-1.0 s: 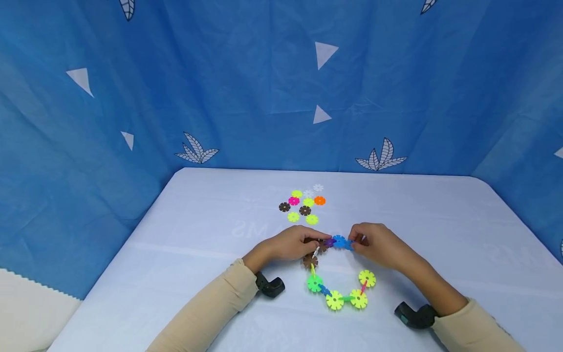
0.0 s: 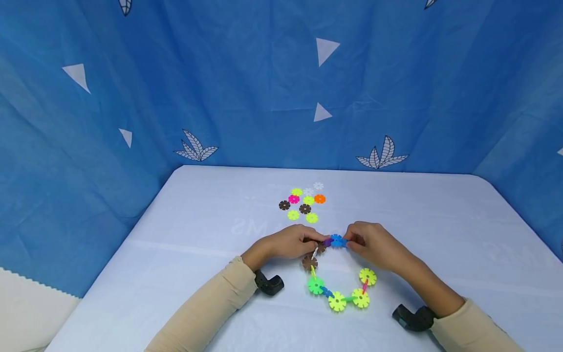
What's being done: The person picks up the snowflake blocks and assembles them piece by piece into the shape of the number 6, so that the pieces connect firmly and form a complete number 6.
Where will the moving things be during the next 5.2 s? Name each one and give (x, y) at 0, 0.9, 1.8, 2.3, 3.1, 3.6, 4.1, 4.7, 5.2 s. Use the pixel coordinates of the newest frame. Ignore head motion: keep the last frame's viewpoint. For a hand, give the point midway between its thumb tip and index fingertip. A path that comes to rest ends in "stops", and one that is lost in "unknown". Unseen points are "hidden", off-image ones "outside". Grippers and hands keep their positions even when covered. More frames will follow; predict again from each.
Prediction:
orange snowflake block: (320, 198) (320, 198) (320, 198) (320, 198) (329, 205) (350, 219) (357, 247) (355, 248) (350, 246)
right hand: (347, 249) (350, 251) (350, 250) (353, 219) (330, 207) (352, 219) (359, 245) (355, 246) (352, 244)

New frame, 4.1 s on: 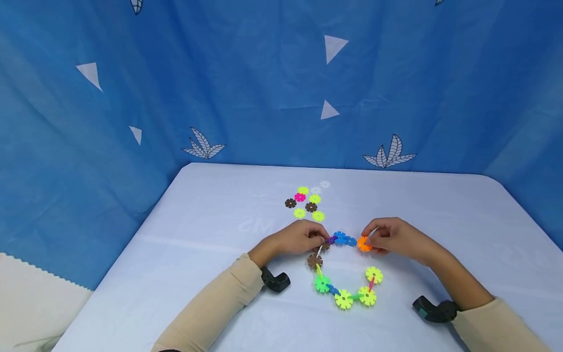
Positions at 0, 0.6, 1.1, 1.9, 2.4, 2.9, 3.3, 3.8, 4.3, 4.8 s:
blue snowflake block: (350, 241) (351, 239) (345, 241) (332, 239) (331, 241) (328, 242) stops
orange snowflake block: (364, 244) (362, 245) (357, 244) (345, 240) (342, 241) (339, 242) stops
neon yellow snowflake block: (318, 216) (318, 216) (318, 216) (318, 216) (318, 216) (318, 216) (318, 216) (318, 217) (327, 220) (350, 235)
right hand: (366, 243) (361, 244) (359, 243) (344, 239) (343, 239) (336, 226) (322, 218) (318, 221) (326, 225) (353, 239)

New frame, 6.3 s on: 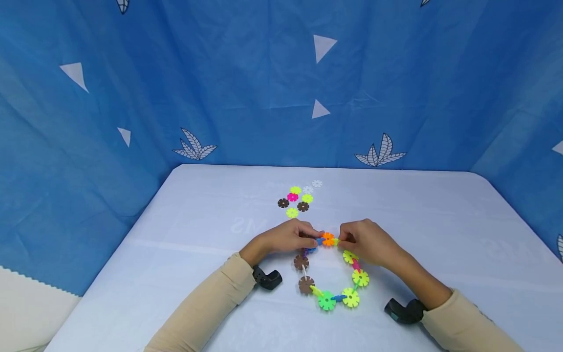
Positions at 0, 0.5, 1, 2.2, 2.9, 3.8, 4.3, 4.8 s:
blue snowflake block: (319, 242) (319, 239) (319, 239) (317, 250) stops
right hand: (340, 251) (348, 252) (352, 249) (347, 248) (343, 245) (341, 246) (329, 218) (304, 209)

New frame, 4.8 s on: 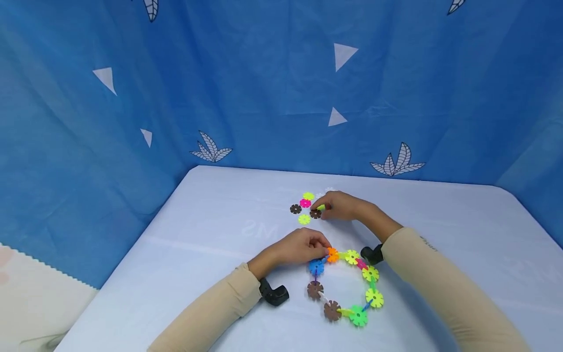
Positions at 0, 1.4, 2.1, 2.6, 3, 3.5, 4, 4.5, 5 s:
brown snowflake block: (316, 213) (339, 248) stops
white snowflake block: hidden hidden hidden hidden hidden hidden (327, 231) (345, 237) (344, 243)
right hand: (316, 215) (341, 252) (340, 253) (339, 254) (335, 240) (306, 239) (327, 234) (348, 238) (346, 245)

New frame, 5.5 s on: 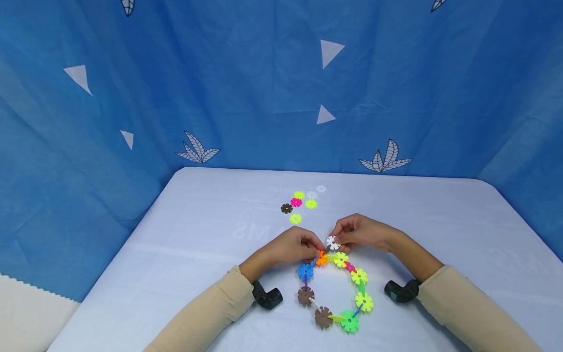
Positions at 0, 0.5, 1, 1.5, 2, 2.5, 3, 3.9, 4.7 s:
neon yellow snowflake block: (311, 204) (311, 204) (311, 204) (311, 204) (319, 209) (326, 215) (335, 231) (332, 238) (327, 236)
right hand: (334, 243) (332, 245) (330, 243) (321, 216) (319, 213) (326, 218) (337, 233) (331, 242) (328, 228)

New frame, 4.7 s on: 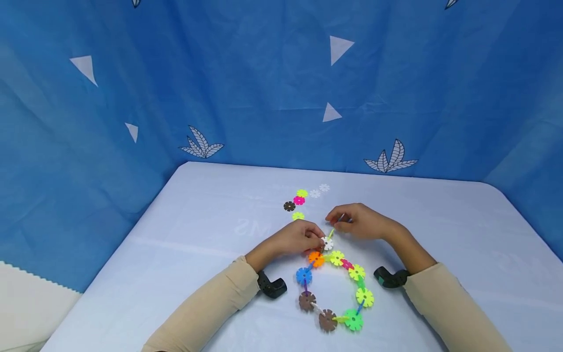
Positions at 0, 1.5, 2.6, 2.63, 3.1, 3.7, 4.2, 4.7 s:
white snowflake block: (325, 188) (335, 224) (327, 229) stops
white snowflake block: (315, 194) (315, 194) (315, 194) (315, 194) (315, 194) (317, 198) (337, 212) (340, 224)
right hand: (331, 226) (336, 223) (327, 228) (327, 228) (327, 215) (320, 199) (339, 212) (343, 230)

